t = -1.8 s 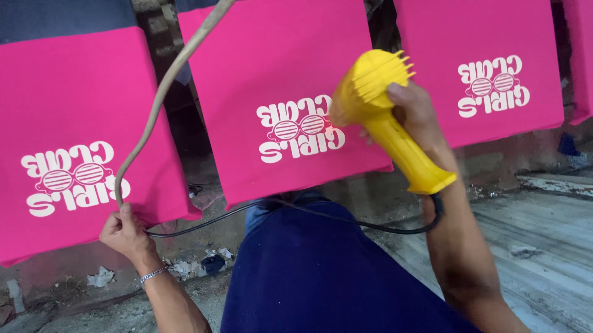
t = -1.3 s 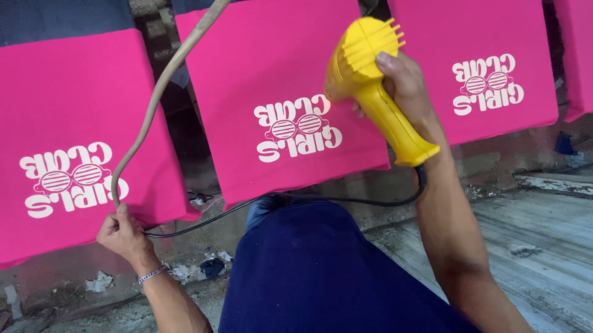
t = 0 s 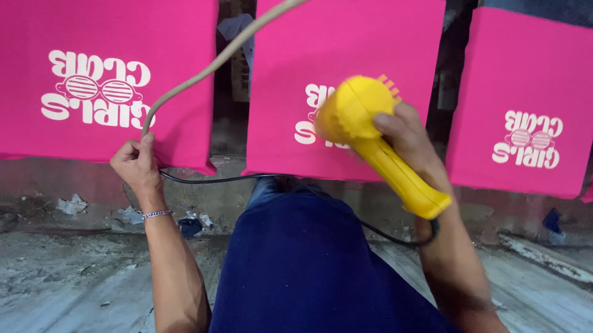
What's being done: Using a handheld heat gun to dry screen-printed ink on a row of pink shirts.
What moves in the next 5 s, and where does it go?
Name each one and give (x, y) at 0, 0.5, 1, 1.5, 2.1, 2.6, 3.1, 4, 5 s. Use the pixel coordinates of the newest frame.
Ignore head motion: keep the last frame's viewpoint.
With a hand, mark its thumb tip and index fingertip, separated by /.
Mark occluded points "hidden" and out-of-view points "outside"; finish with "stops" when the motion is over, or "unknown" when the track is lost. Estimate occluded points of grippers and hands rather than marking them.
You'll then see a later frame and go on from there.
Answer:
yellow heat gun: (369, 134) (399, 115) (436, 145) (360, 158) (365, 142) (343, 154) (367, 137) (387, 161) (425, 168)
beige power cable: (206, 72) (193, 71) (197, 60) (187, 70) (189, 69) (186, 72) (181, 71) (185, 69) (176, 59)
left hand: (151, 131)/(150, 153) (143, 133)/(143, 159) (144, 133)/(144, 160) (147, 130)/(147, 152) (148, 127)/(148, 149) (149, 129)/(148, 151) (147, 129)/(147, 149) (144, 132)/(141, 160) (140, 132)/(139, 158)
right hand: (375, 121)/(361, 116) (414, 98)/(395, 104) (447, 129)/(426, 126) (367, 145)/(351, 130) (365, 127)/(355, 121) (347, 137)/(333, 132) (375, 128)/(362, 117) (399, 141)/(377, 141) (443, 147)/(416, 142)

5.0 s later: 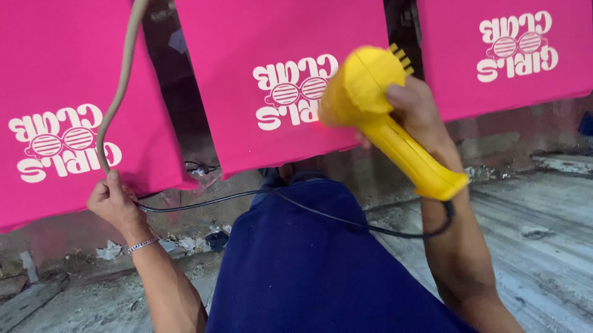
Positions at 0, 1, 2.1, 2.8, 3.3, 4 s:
yellow heat gun: (378, 114) (409, 123) (266, 91) outside outside outside
beige power cable: (121, 88) (113, 80) (191, 64) outside outside outside
left hand: (113, 169)/(123, 193) (110, 167)/(119, 193) (11, 166)/(14, 179) outside outside outside
right hand: (383, 84)/(363, 89) (425, 95)/(392, 104) (304, 76)/(229, 54) outside outside outside

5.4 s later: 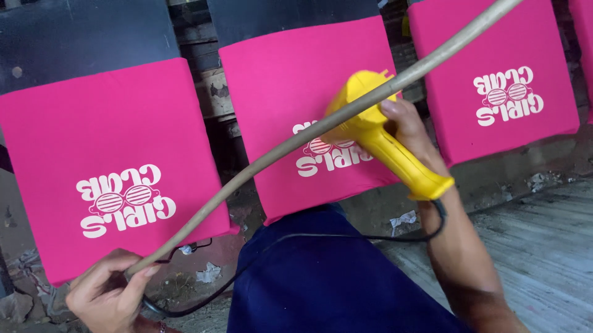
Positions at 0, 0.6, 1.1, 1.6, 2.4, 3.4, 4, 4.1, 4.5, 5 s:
yellow heat gun: (373, 128) (377, 126) (372, 110) (393, 122) (416, 118) (416, 117) (364, 123) (377, 128) (371, 139) (346, 147)
beige power cable: (301, 139) (299, 124) (298, 114) (297, 121) (308, 120) (391, 196) (405, 222) (409, 228) (421, 305) outside
right hand: (380, 102)/(362, 113) (374, 108)/(368, 107) (384, 88)/(378, 93) (399, 96)/(389, 106) (427, 94)/(407, 102) (421, 98)/(392, 103) (370, 107)/(348, 116) (374, 111)/(351, 123) (364, 123)/(353, 141) (344, 136)/(327, 143)

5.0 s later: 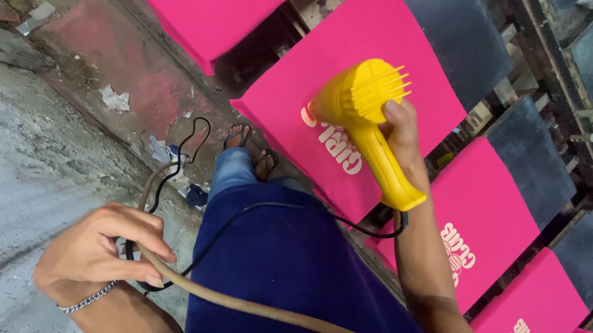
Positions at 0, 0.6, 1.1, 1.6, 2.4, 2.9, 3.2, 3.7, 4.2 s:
yellow heat gun: (367, 120) (356, 121) (380, 118) (387, 155) (367, 178) (358, 164) (363, 169) (379, 196) (391, 188)
beige power cable: (227, 301) (245, 296) (248, 297) (338, 283) hidden hidden hidden (351, 104) (349, 86)
left hand: (160, 281)/(173, 265) (165, 276)/(175, 264) (164, 274)/(168, 263) (168, 237)/(162, 229) unknown
right hand: (384, 106)/(358, 104) (363, 113)/(363, 112) (392, 102)/(369, 116) (404, 137)/(373, 147) (384, 166)/(372, 164) (379, 153)/(366, 156) (381, 149)/(362, 161) (404, 189)/(394, 188) (418, 184)/(405, 177)

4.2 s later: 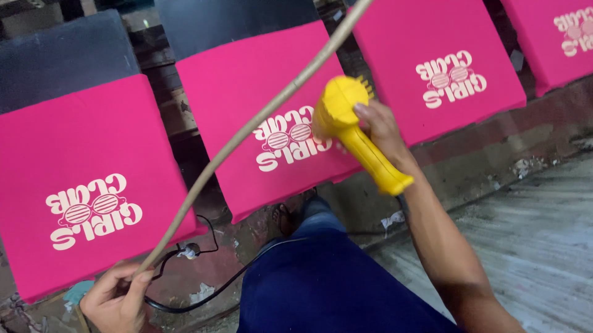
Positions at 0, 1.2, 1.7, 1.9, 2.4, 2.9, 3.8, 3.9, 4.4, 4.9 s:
yellow heat gun: (350, 128) (285, 117) (293, 98) (243, 133) (49, 228) (26, 213) outside outside outside (26, 202)
beige power cable: (255, 123) hidden hidden hidden outside outside outside outside outside outside
right hand: (354, 106)/(346, 110) (271, 99)/(272, 104) (303, 114)/(313, 78) (276, 107)/(233, 113) (27, 219)/(54, 205) (9, 200)/(26, 191) outside outside outside (20, 187)/(44, 194)

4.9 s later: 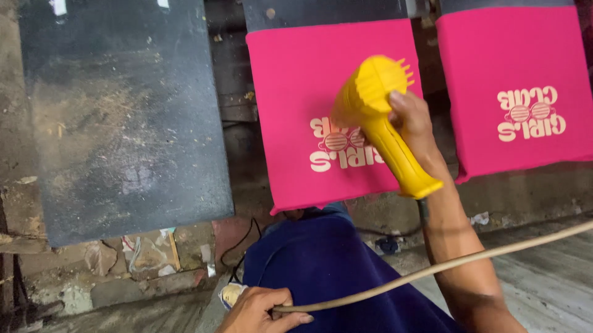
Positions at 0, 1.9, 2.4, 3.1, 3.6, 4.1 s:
yellow heat gun: (378, 116) hidden hidden (407, 115) (425, 115) (430, 102)
beige power cable: (431, 270) hidden hidden (428, 259) (432, 228) (437, 222)

